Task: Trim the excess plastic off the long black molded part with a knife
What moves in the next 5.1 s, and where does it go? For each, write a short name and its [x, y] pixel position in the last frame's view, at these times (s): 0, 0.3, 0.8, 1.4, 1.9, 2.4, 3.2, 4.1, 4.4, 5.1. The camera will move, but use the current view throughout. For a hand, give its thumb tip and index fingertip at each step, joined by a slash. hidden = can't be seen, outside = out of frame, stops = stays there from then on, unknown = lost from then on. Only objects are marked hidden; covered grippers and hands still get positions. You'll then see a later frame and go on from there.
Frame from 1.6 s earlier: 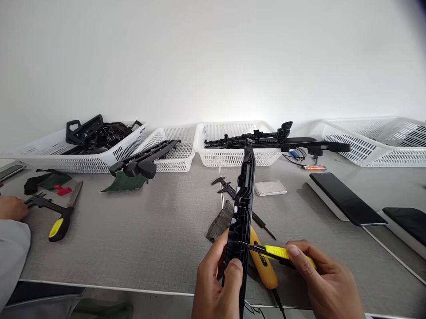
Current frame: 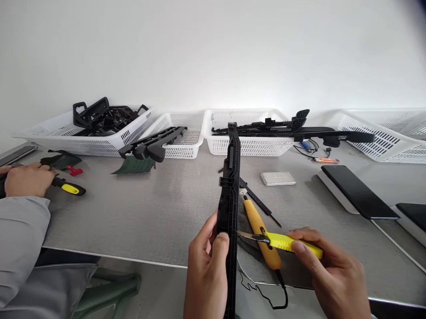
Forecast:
long black molded plastic part: [229, 215] [232, 209] [240, 208] [239, 213] [234, 213] [235, 216] [238, 217] [238, 217] [241, 222] [240, 217]
yellow utility knife: [282, 242] [282, 241] [290, 231] [284, 227] [280, 224] [281, 227] [279, 231] [264, 236] stops
left hand: [225, 226]/[224, 207] [228, 227]/[226, 207] [242, 237]/[229, 204] [236, 226]/[227, 202] [238, 223]/[223, 200] [239, 222]/[222, 199] [242, 228]/[224, 202] [235, 217]/[232, 209] [241, 219]/[234, 212] [247, 218]/[235, 213]
right hand: [287, 241]/[287, 245] [286, 238]/[286, 243] [296, 226]/[298, 233] [289, 219]/[289, 233] [288, 220]/[286, 229] [287, 218]/[281, 231] [287, 225]/[282, 235] [259, 237]/[258, 240] [268, 232]/[261, 241] [267, 233]/[264, 248]

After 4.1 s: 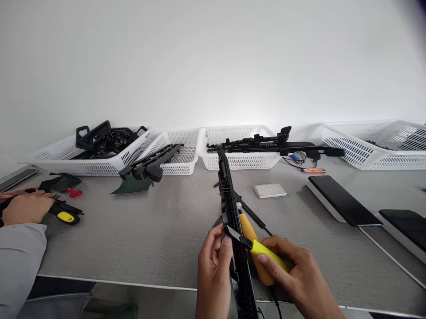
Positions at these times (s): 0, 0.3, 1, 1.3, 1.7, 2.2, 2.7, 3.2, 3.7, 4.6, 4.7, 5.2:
yellow utility knife: [260, 250] [262, 248] [261, 249] [264, 244] [258, 244] [258, 245] [261, 246] [263, 244] [259, 247] [258, 241] [256, 239] [258, 231]
left hand: [229, 232]/[228, 224] [235, 233]/[230, 226] [241, 233]/[231, 228] [236, 230]/[229, 227] [228, 226]/[226, 224] [223, 225]/[222, 221] [224, 226]/[223, 222] [221, 225]/[221, 219] [221, 225]/[220, 219] [236, 243]/[234, 215] [233, 245]/[232, 214] [226, 240]/[226, 211]
right hand: [255, 251]/[256, 254] [262, 245]/[258, 255] [261, 246]/[261, 262] [263, 241]/[262, 259] [259, 241]/[260, 257] [257, 241]/[260, 261] [260, 241]/[265, 265] [262, 239]/[268, 266] [258, 244]/[262, 266] [257, 238]/[260, 256] [256, 235]/[258, 247] [256, 229]/[257, 235]

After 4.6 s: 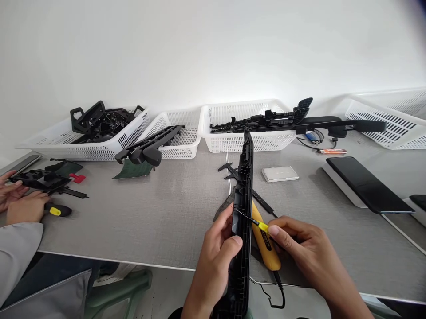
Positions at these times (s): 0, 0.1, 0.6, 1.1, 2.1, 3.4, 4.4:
long black molded plastic part: [242, 218] [240, 218] [232, 215] [220, 221] [221, 248] [239, 259] [228, 242]
yellow utility knife: [264, 228] [262, 225] [264, 218] [261, 227] [273, 266] [283, 260] [279, 279]
left hand: [240, 231]/[238, 201] [238, 233]/[237, 200] [230, 228]/[230, 198] [217, 231]/[218, 199] [212, 234]/[213, 211] [229, 264]/[230, 230] [216, 234]/[222, 214]
right hand: [264, 225]/[266, 241] [263, 222]/[264, 232] [263, 216]/[263, 221] [258, 227]/[259, 228] [262, 265]/[268, 273] [282, 251]/[298, 258] [273, 278]/[275, 275]

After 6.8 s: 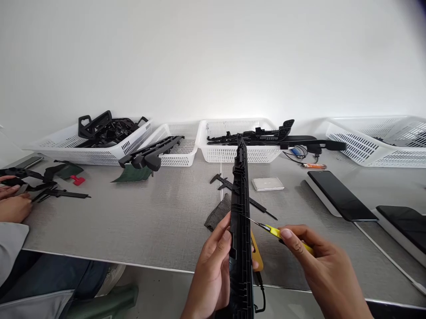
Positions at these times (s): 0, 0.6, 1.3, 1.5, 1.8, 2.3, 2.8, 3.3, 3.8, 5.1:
long black molded plastic part: [240, 225] [228, 227] [220, 227] [220, 227] [221, 226] [226, 218] [226, 199] [220, 198] [218, 192] [218, 191]
yellow utility knife: [278, 233] [270, 239] [260, 271] [260, 269] [263, 264] [267, 250] [264, 237] [264, 240] [257, 252] [264, 248]
left hand: [229, 228]/[235, 211] [215, 229]/[224, 212] [207, 226]/[214, 215] [208, 226]/[214, 215] [211, 225]/[215, 212] [226, 233]/[235, 221] [234, 238]/[239, 230] [228, 237]/[233, 229] [233, 233]/[232, 221] [223, 234]/[221, 219]
right hand: [277, 228]/[278, 239] [267, 234]/[271, 244] [251, 266]/[260, 280] [251, 262]/[261, 280] [255, 254]/[262, 269] [261, 242]/[267, 257] [261, 230]/[265, 243] [260, 236]/[261, 245] [253, 245]/[254, 273] [259, 246]/[277, 279]

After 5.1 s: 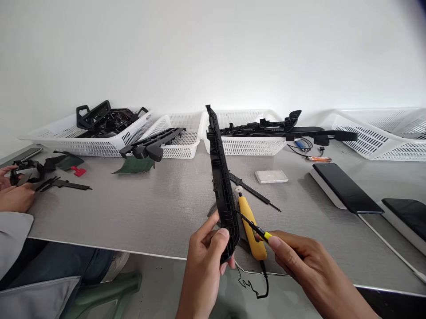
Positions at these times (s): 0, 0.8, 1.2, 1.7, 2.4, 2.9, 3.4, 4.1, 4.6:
long black molded plastic part: [222, 182] [218, 185] [213, 186] [220, 187] [224, 189] [222, 187] [218, 183] [225, 184] [224, 184]
yellow utility knife: [268, 237] [266, 256] [268, 257] [268, 262] [265, 260] [263, 253] [266, 254] [265, 259] [264, 264]
left hand: [228, 224]/[224, 210] [224, 223]/[219, 210] [222, 221]/[221, 211] [223, 223]/[223, 212] [217, 224]/[224, 219] [217, 223]/[224, 219] [214, 220]/[213, 204] [209, 213]/[218, 207] [206, 214]/[216, 207]
right hand: [264, 235]/[281, 267] [256, 252]/[290, 280] [261, 255]/[288, 292] [267, 258]/[288, 290] [258, 258]/[288, 288] [258, 248]/[282, 278] [257, 251]/[278, 282] [254, 263]/[271, 288] [255, 263]/[274, 288]

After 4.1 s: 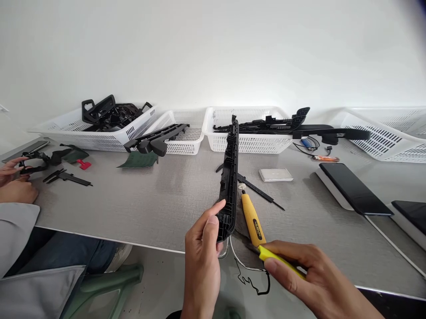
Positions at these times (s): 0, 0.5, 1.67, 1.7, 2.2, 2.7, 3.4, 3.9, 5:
long black molded plastic part: [229, 180] [227, 180] [235, 176] [235, 176] [240, 181] [243, 180] [265, 178] [263, 185] [268, 193]
yellow utility knife: [268, 255] [266, 260] [263, 242] [263, 242] [266, 250] [269, 243] [275, 247] [279, 249] [285, 255]
left hand: [212, 208]/[220, 202] [209, 209]/[219, 203] [241, 231]/[237, 217] [242, 232]/[238, 218] [243, 233]/[239, 229] [239, 233]/[236, 229] [250, 244]/[242, 230] [254, 246]/[245, 233] [254, 259]/[245, 244]
right hand: [256, 259]/[272, 284] [258, 259]/[275, 285] [255, 238]/[271, 270] [256, 238]/[271, 270] [252, 251]/[275, 274] [258, 246]/[262, 255] [263, 251]/[263, 260] [265, 252]/[267, 263] [268, 259]/[272, 264]

